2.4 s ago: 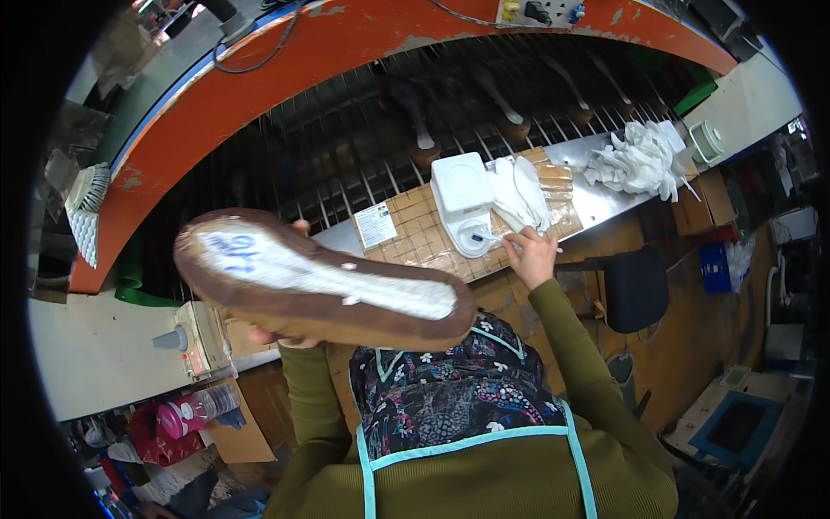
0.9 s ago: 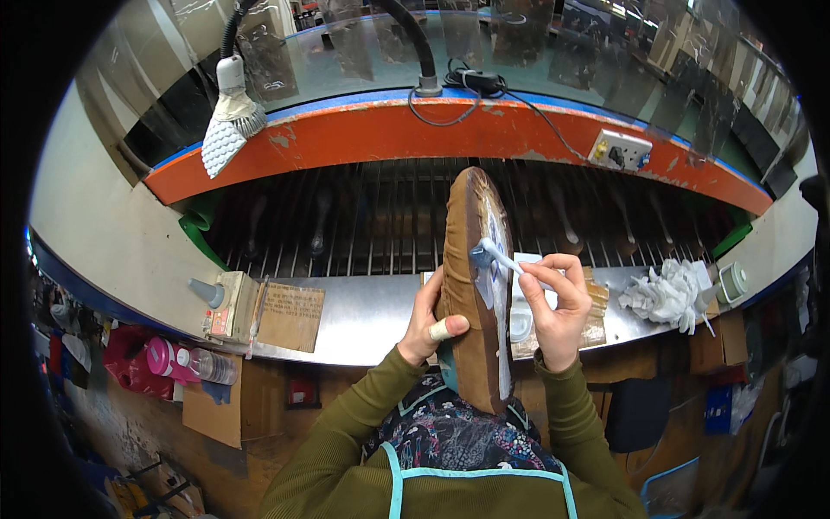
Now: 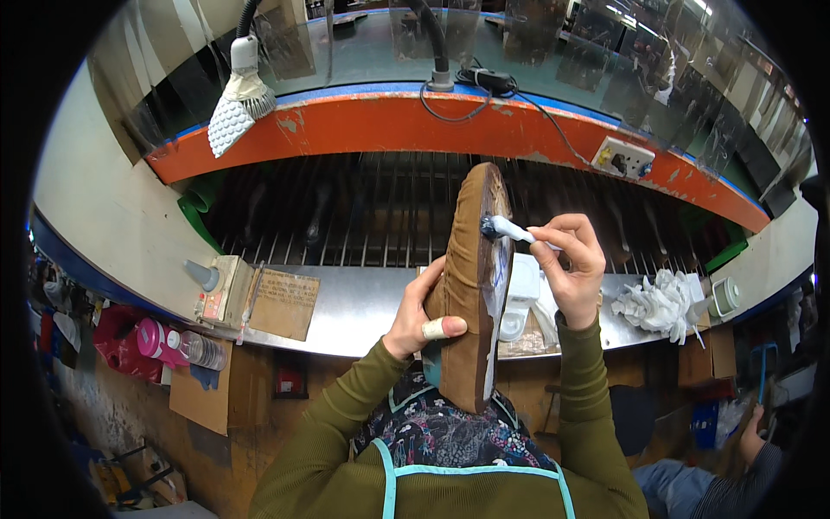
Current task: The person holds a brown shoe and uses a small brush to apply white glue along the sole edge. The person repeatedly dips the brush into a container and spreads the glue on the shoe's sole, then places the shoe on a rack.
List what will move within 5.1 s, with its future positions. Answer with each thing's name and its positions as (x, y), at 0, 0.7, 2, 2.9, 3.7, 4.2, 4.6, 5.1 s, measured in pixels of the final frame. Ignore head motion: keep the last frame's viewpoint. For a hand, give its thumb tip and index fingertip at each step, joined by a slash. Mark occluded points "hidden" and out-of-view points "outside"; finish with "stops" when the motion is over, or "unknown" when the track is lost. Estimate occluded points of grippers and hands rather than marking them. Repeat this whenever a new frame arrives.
brown suede shoe on teal last: (475, 285) (490, 291) (469, 308) (472, 311) (470, 304) (469, 295) (468, 290) (472, 297)
small white glue brush: (512, 230) (527, 258) (507, 289) (515, 269) (505, 295) (505, 301) (504, 329) (509, 316)
left hand: (464, 327)/(462, 255) (478, 293)/(486, 253) (456, 285)/(474, 274) (448, 278)/(479, 276) (462, 288)/(464, 265) (462, 276)/(463, 253) (459, 263)/(464, 251) (456, 259)/(470, 262)
right hand: (531, 243)/(531, 229) (547, 265)/(546, 252) (533, 284)/(529, 273) (532, 288)/(527, 278) (519, 311)/(521, 299) (521, 312)/(521, 301) (519, 339)/(518, 327) (525, 332)/(521, 325)

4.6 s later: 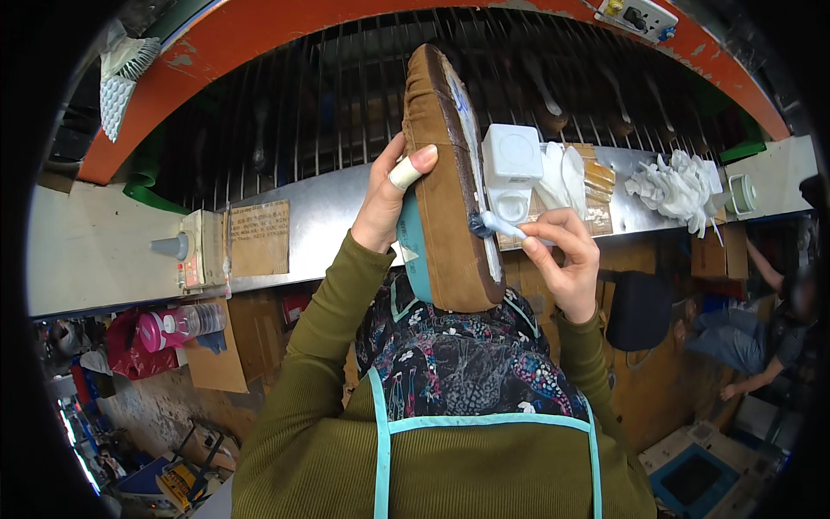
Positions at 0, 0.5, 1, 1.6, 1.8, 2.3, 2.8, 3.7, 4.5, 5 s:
brown suede shoe on teal last: (449, 182) (457, 188) (447, 195) (446, 190) (449, 194) (446, 224) (466, 283) (492, 290) (423, 222) (381, 170)
small white glue brush: (503, 227) (506, 211) (509, 235) (516, 230) (520, 222) (516, 207) (486, 228) (472, 224) (564, 213) (528, 218)
left hand: (428, 150)/(438, 131) (426, 144)/(450, 144) (424, 154)/(434, 148) (419, 137)/(441, 143) (425, 132)/(452, 145) (472, 181)/(503, 183) (491, 338)/(527, 321) (495, 340)/(534, 333) (414, 204)/(448, 188) (326, 170)/(360, 137)
right hand: (525, 240)/(522, 225) (531, 229)/(525, 219) (531, 248)/(529, 233) (535, 244)/(533, 230) (537, 237)/(535, 222) (524, 218)/(517, 199) (482, 237)/(469, 220) (486, 218)/(471, 204) (577, 218)/(575, 217) (540, 220)/(542, 225)

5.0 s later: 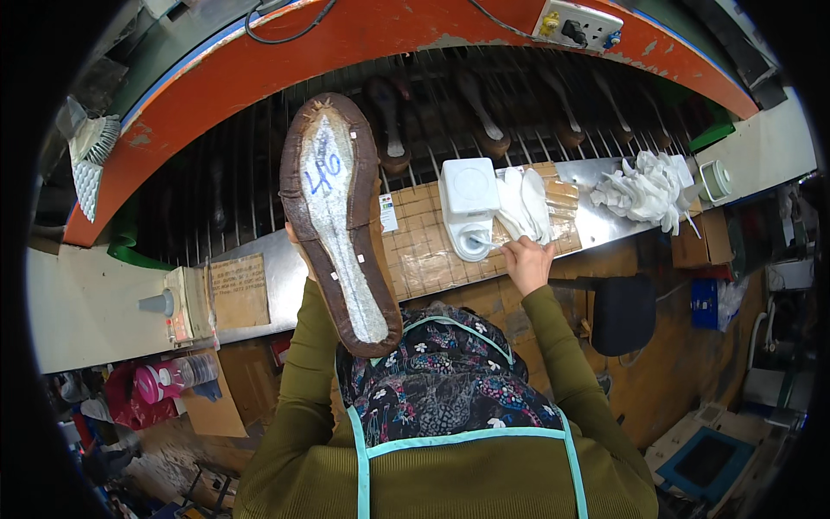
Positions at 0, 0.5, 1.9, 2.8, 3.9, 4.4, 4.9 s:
brown suede shoe on teal last: (340, 223) (396, 232) (356, 210) (306, 253) (377, 219) (370, 256) (360, 254)
small white glue brush: (495, 244) (501, 210) (433, 304) (497, 259) hidden hidden hidden
white felt sole filler pad: hidden hidden hidden (513, 220) (430, 318) (368, 259) (356, 242)
left hand: (287, 232)/(318, 191) (345, 230)/(391, 203) (306, 198)/(355, 178) (279, 253)/(316, 233) (316, 218)/(377, 173) (307, 265)/(367, 197) (297, 270)/(354, 200)
right hand: (505, 247)/(508, 251) (512, 227)/(516, 221) (447, 295)/(447, 280) (497, 197)/(506, 190) (434, 312)/(431, 291) (360, 202)/(367, 181) (343, 183)/(354, 146)

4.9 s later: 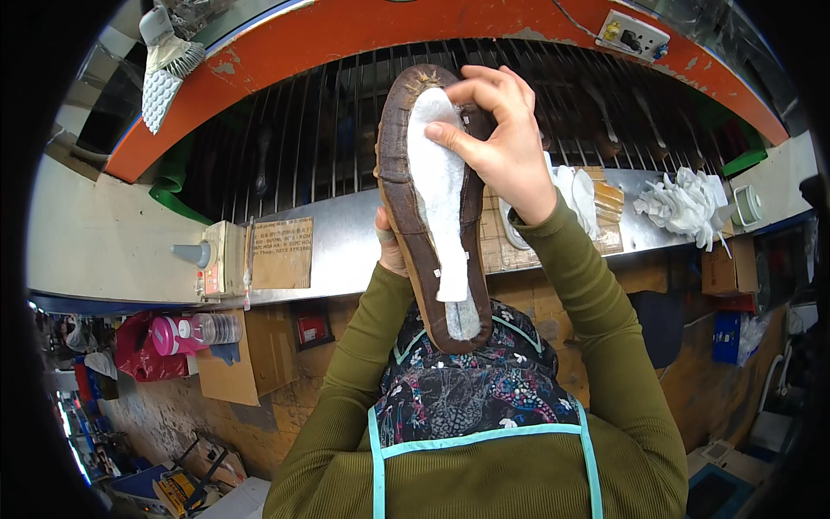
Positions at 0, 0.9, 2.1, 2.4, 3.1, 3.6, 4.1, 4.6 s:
brown suede shoe on teal last: (433, 208) (444, 204) (411, 226) (435, 218) (443, 193) (434, 187) (395, 204) (372, 219)
small white glue brush: hidden hidden (547, 249) (547, 245) (481, 220) (468, 107) (464, 256) (540, 236)
white felt sole filler pad: (438, 188) (447, 178) (400, 200) (429, 195) (453, 179) (444, 187) (392, 190) (367, 200)
left hand: (375, 206)/(429, 162) (380, 189)/(444, 159) (356, 212)/(405, 188) (383, 200)/(430, 189) (391, 178)/(446, 171) (380, 182)/(435, 173) (386, 215)/(410, 203) (355, 218)/(376, 201)
right hand: (435, 132)/(449, 102) (483, 261)/(467, 263) (560, 253)/(560, 256) (561, 257)/(558, 258) (516, 229)/(514, 212) (495, 126)/(497, 119) (496, 264)/(496, 249) (547, 256)/(553, 242)

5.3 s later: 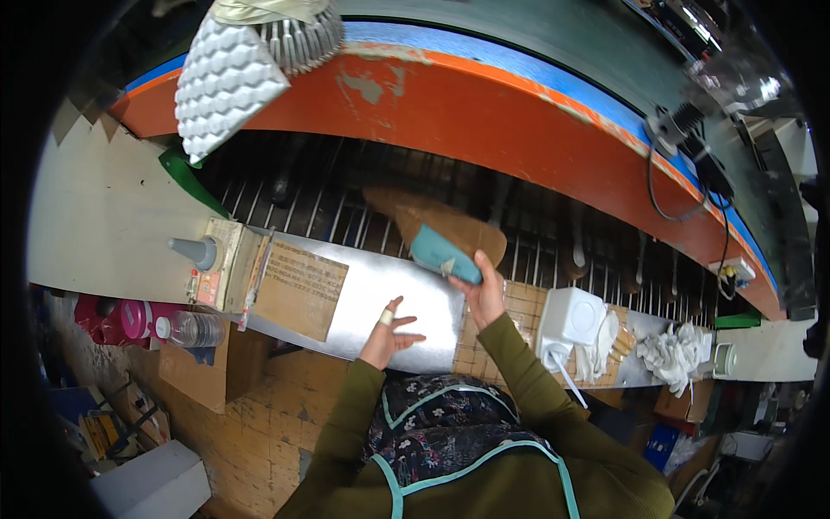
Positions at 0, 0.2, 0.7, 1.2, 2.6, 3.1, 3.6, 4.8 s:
brown suede shoe on teal last: (438, 231) (401, 179) (378, 185) stops
small white glue brush: (568, 378) (568, 378) hidden hidden (550, 364) (597, 406) (594, 367) (561, 406)
white felt sole filler pad: (405, 228) (398, 211) (381, 170) stops
brown suede shoe on teal last: (499, 205) (499, 205) (499, 205) (496, 262) (456, 352) (530, 355) (550, 400) (532, 375)
left hand: (386, 303)/(398, 298) (397, 318)/(385, 307) (409, 355)/(393, 322) (448, 368)/(431, 328) (461, 362)/(463, 289) (491, 345)/(501, 284) (499, 407)/(514, 352) (517, 352)/(519, 342)
right hand: (480, 252)/(466, 252) (431, 185)/(441, 179) (430, 218)/(462, 187) (503, 273)/(521, 228) (561, 371)/(556, 376) (607, 415)/(619, 409) (599, 382)/(610, 371) (582, 408)/(590, 399)

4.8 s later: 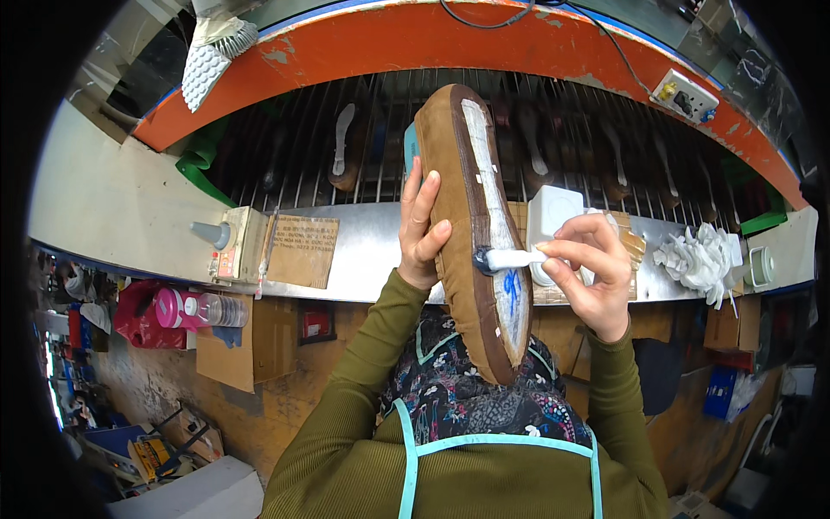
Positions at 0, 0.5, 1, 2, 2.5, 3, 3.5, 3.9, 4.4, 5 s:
small white glue brush: (512, 259) (524, 240) (523, 247) (545, 273) (552, 229) (538, 189) (546, 196) (574, 227) (557, 270) (559, 254)
brown suede shoe on teal last: (472, 234) (482, 230) (479, 227) (486, 224) (506, 227) (523, 237) (526, 253) (502, 254) (396, 229) (465, 237)
left hand: (468, 229)/(446, 201) (483, 224)/(448, 186) (484, 228)/(459, 186) (478, 224)/(463, 168) (496, 250)/(486, 178) (532, 303)/(523, 236) (526, 321)/(528, 259) (505, 325)/(508, 265) (324, 210)/(418, 181) (422, 217)/(450, 207)
right hand: (543, 263)/(543, 245) (542, 262)/(539, 249) (545, 263)/(544, 249) (563, 278)/(560, 264) (561, 236)/(559, 219) (546, 192)/(543, 177) (557, 192)/(555, 177) (587, 237)/(582, 230) (569, 278)/(570, 277) (570, 268)/(570, 262)

